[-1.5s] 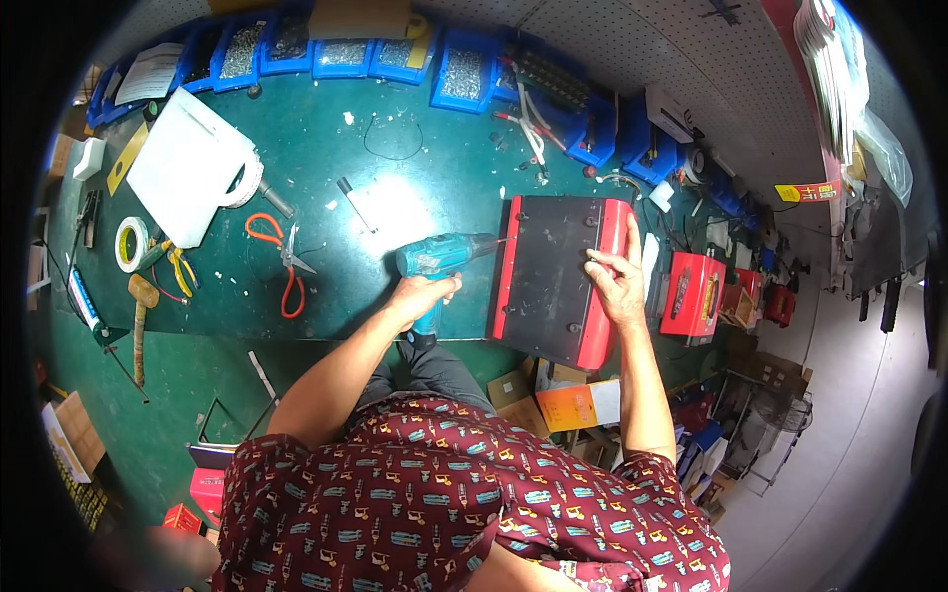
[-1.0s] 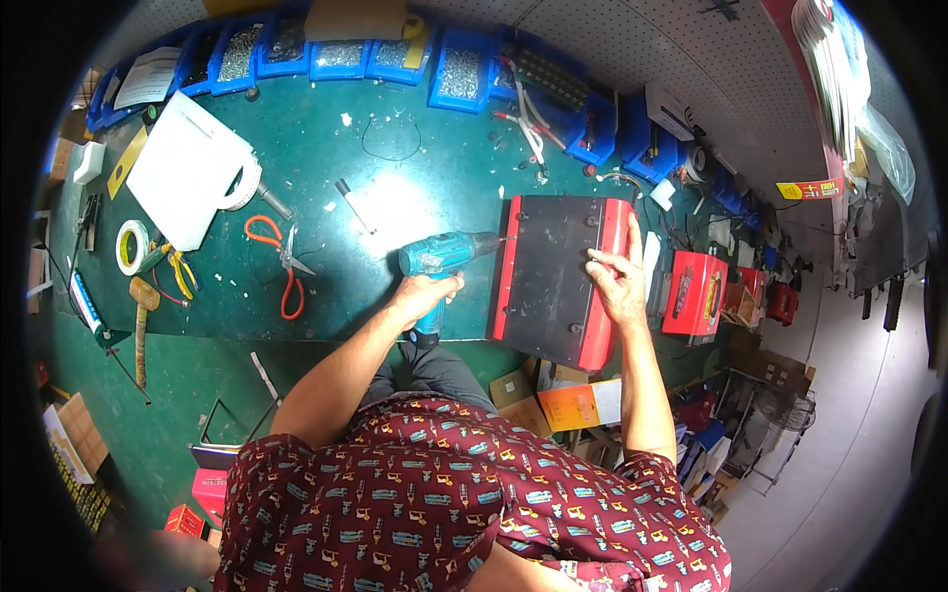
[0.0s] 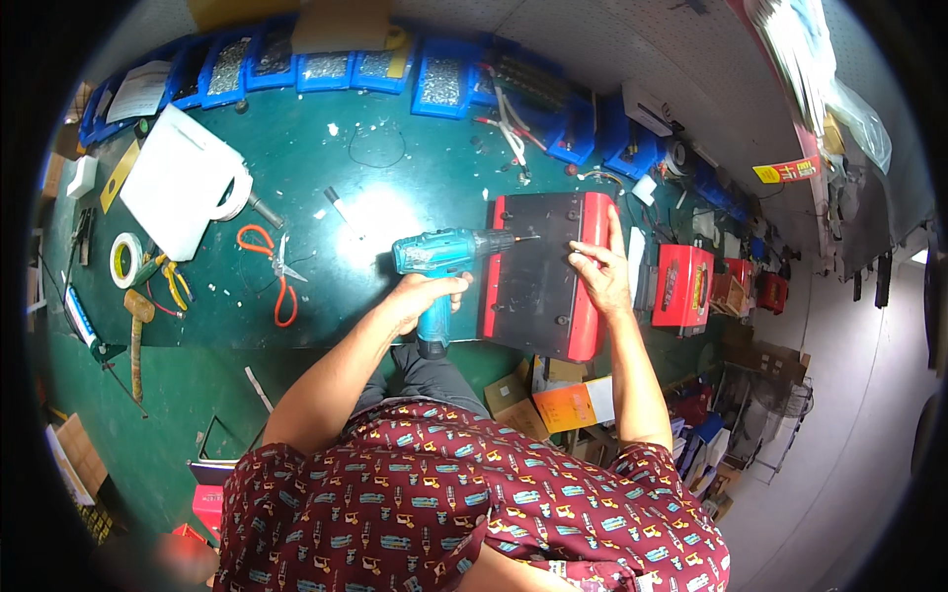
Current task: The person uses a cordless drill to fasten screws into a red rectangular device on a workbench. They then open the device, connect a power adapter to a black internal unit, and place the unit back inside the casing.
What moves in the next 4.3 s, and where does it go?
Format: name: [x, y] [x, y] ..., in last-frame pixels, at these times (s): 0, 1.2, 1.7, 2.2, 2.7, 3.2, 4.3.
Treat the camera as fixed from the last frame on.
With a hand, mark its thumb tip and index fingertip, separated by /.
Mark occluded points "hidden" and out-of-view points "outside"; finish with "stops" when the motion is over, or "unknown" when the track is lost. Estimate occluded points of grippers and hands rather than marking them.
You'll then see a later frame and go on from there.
teal cordless drill: [437, 260] [424, 281] [425, 282] [435, 267] [423, 273] [463, 264] [384, 264]
red metal cover with handle: [590, 278] [592, 280] [592, 279] [595, 280] [595, 279] [591, 281] [552, 273]
black device chassis with wrapped internals: [536, 277] [539, 277] [539, 276] [542, 277] [541, 275] [537, 278] [495, 278]
left hand: [463, 285]/[468, 279] [442, 306]/[445, 302] [443, 306]/[445, 301] [437, 289]/[441, 268] [439, 301]/[440, 292] [490, 292]/[493, 281] [409, 283]/[421, 282]
right hand: [576, 258]/[579, 243] [574, 261]/[578, 246] [578, 260]/[580, 246] [580, 260]/[582, 247] [579, 259]/[581, 245] [569, 259]/[572, 244] [519, 249]/[519, 242]

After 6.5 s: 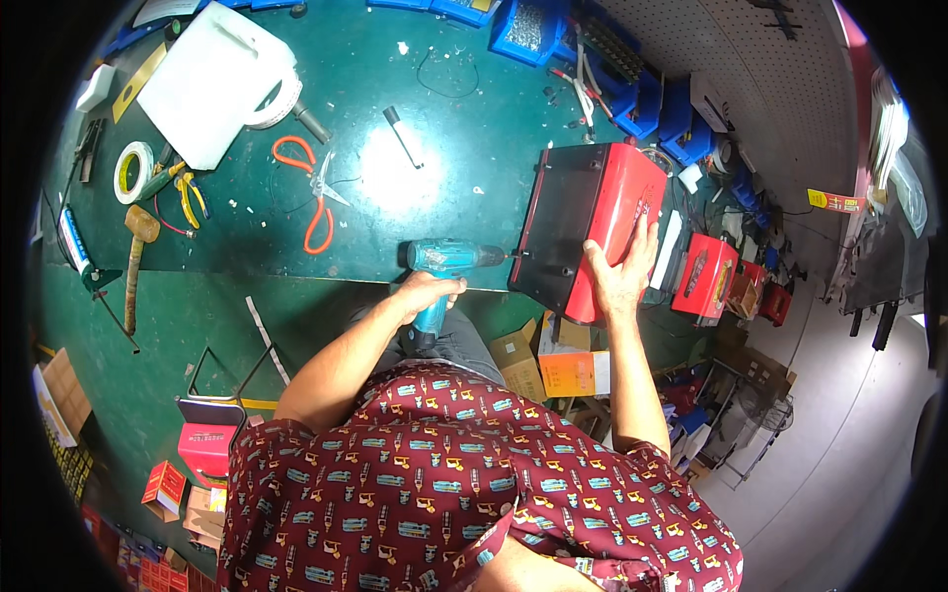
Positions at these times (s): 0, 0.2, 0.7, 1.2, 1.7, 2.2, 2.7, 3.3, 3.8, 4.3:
teal cordless drill: [440, 265] [440, 264] [438, 262] [436, 251] [423, 248] [417, 234] [444, 240] [444, 238] [441, 227] [438, 235]
left hand: [462, 287]/[462, 288] [461, 287]/[462, 287] [462, 283]/[462, 285] [458, 273]/[453, 274] [447, 264]/[451, 268] [437, 250]/[448, 256] [468, 260]/[470, 263] [466, 257]/[468, 261] [463, 250]/[459, 251] [459, 251]/[459, 257]

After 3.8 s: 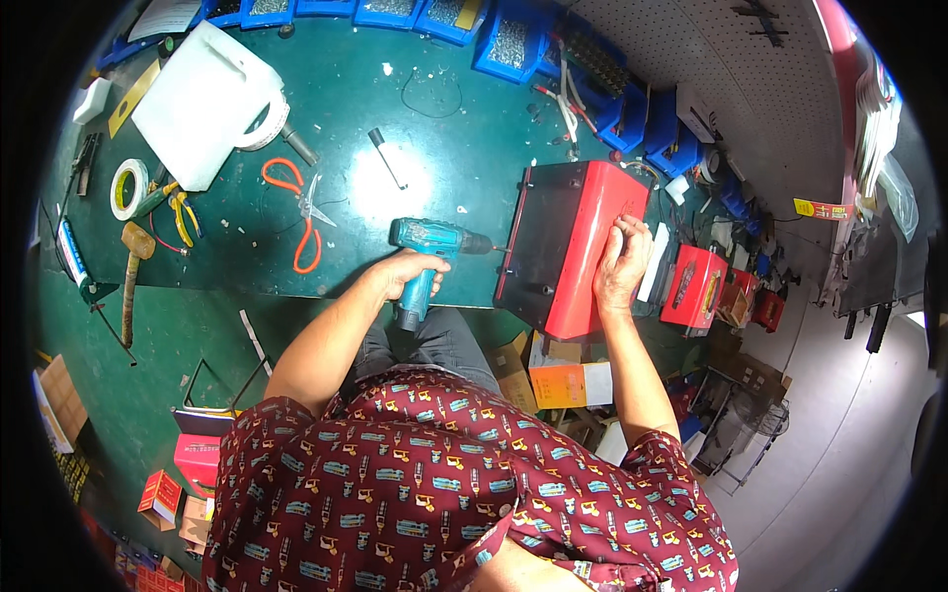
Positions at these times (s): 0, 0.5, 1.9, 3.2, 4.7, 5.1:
teal cordless drill: [427, 246] [424, 255] [425, 260] [329, 284] [304, 228] [304, 228]
red metal cover with handle: [597, 249] [595, 247] [595, 246] [595, 246] [486, 216] [442, 215]
black device chassis with wrapped internals: [541, 244] [539, 242] [541, 235] [541, 235] [485, 314] [468, 315]
left hand: [447, 268]/[444, 268] [444, 269]/[444, 274] [445, 275]/[447, 280] [356, 299]/[354, 283] [435, 198]/[447, 202] [379, 189]/[388, 209]
right hand: [615, 229]/[618, 224] [616, 227]/[619, 222] [486, 245]/[480, 246] [417, 199]/[407, 200] [574, 239]/[568, 234] [519, 210]/[498, 210]

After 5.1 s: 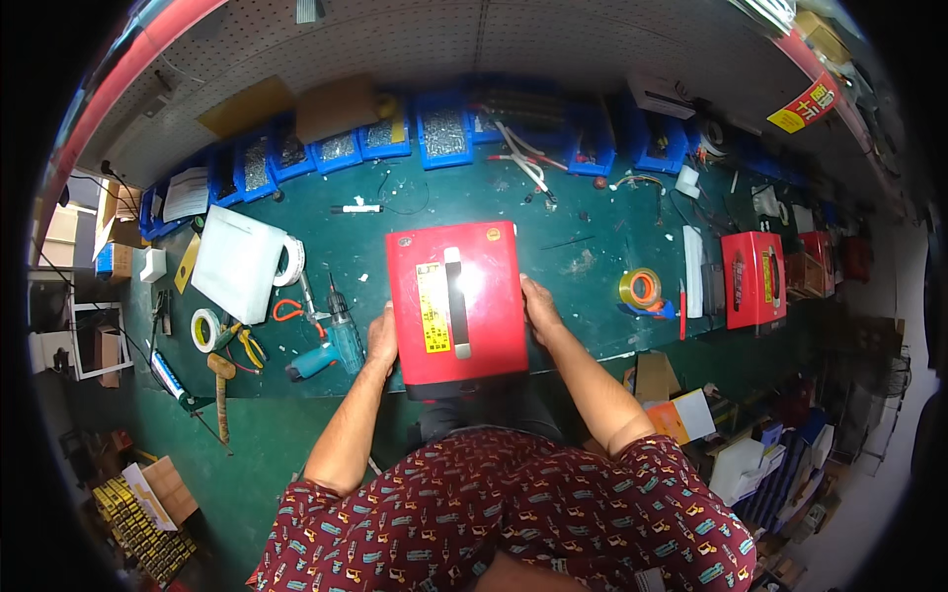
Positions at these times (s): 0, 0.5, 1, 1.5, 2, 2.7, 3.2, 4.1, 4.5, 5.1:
red metal cover with handle: [456, 303] [456, 307] [456, 312] [460, 322] [460, 324] [463, 325] [467, 305] [557, 238] [357, 332] [279, 524]
left hand: [389, 299]/[408, 311] [377, 261]/[392, 255] [388, 279]/[409, 290] [386, 274]/[417, 278] [378, 282]/[413, 286] [375, 291]/[404, 296] [363, 268]/[395, 268] [409, 346]/[389, 200] [318, 503]/[266, 389] [296, 527]/[291, 512]
right hand: [521, 276]/[510, 281] [522, 264]/[505, 274] [524, 264]/[506, 278] [528, 267]/[505, 275] [532, 263]/[506, 271] [537, 270]/[517, 288] [544, 249]/[517, 261] [664, 200]/[615, 195] [493, 215]/[453, 242] [318, 394]/[320, 404]

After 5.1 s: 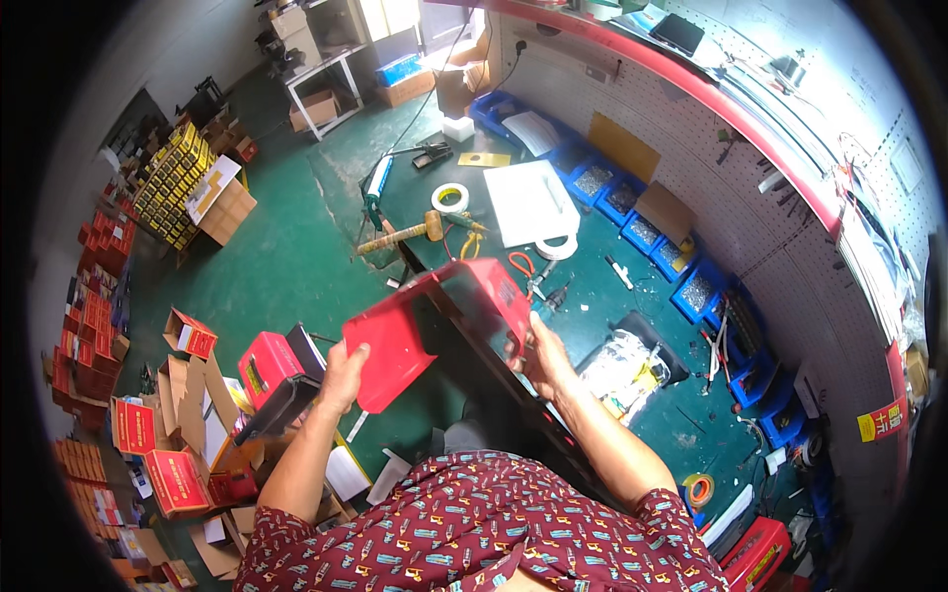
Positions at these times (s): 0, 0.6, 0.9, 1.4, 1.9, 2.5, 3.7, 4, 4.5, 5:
red metal cover with handle: [441, 318] [431, 180] [454, 195] stops
black device chassis with wrapped internals: [622, 377] [622, 377] [622, 377] [622, 377] [642, 389] [642, 390] [642, 384] [673, 384] [664, 395] [667, 398]
left hand: [366, 344]/[375, 334] [393, 207]/[385, 195] [413, 226]/[404, 213] [436, 295]/[420, 276] [541, 392]/[557, 403] [542, 397]/[565, 402] [619, 352]/[637, 344] [627, 346]/[628, 333] [647, 367]/[653, 355] [643, 367]/[648, 360]
right hand: [536, 315]/[516, 321] [579, 420]/[578, 420] [613, 478]/[609, 480] [679, 422]/[683, 417] [657, 363]/[660, 353] [661, 365]/[660, 364] [681, 401]/[683, 394] [658, 410]/[665, 402] [638, 378]/[652, 365] [638, 378]/[650, 366]

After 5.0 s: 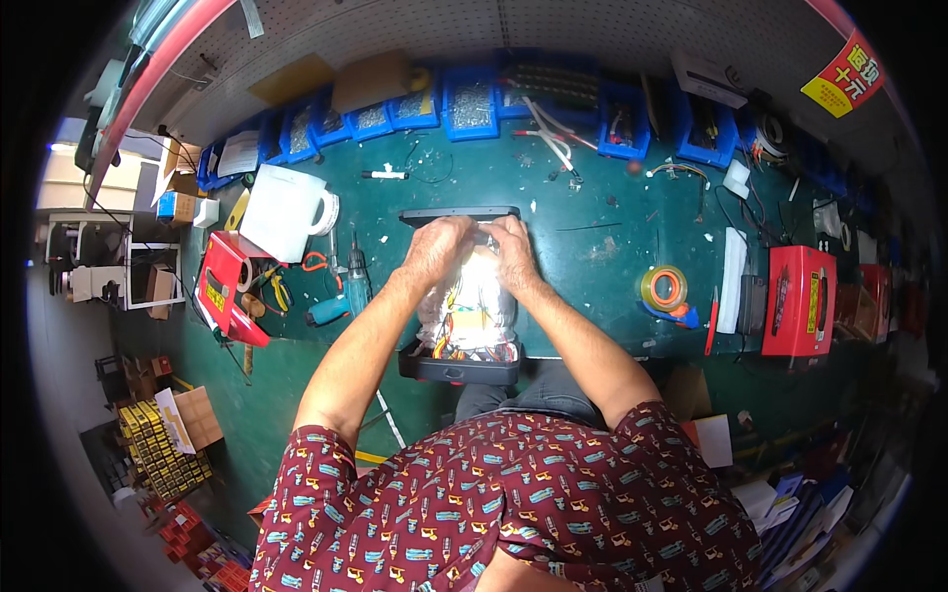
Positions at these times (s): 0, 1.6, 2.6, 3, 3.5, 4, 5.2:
left hand: [468, 243]/[469, 229] [465, 243]/[472, 230] [469, 250]/[465, 239] [474, 247]/[473, 236] [479, 246]/[478, 229] [398, 279]/[387, 255] [434, 371]/[417, 334]
right hand: [482, 251]/[483, 229] [484, 252]/[488, 233] [484, 251]/[492, 234] [490, 247]/[494, 229] [491, 244]/[496, 224] [526, 290]/[523, 282] [523, 379]/[519, 347]

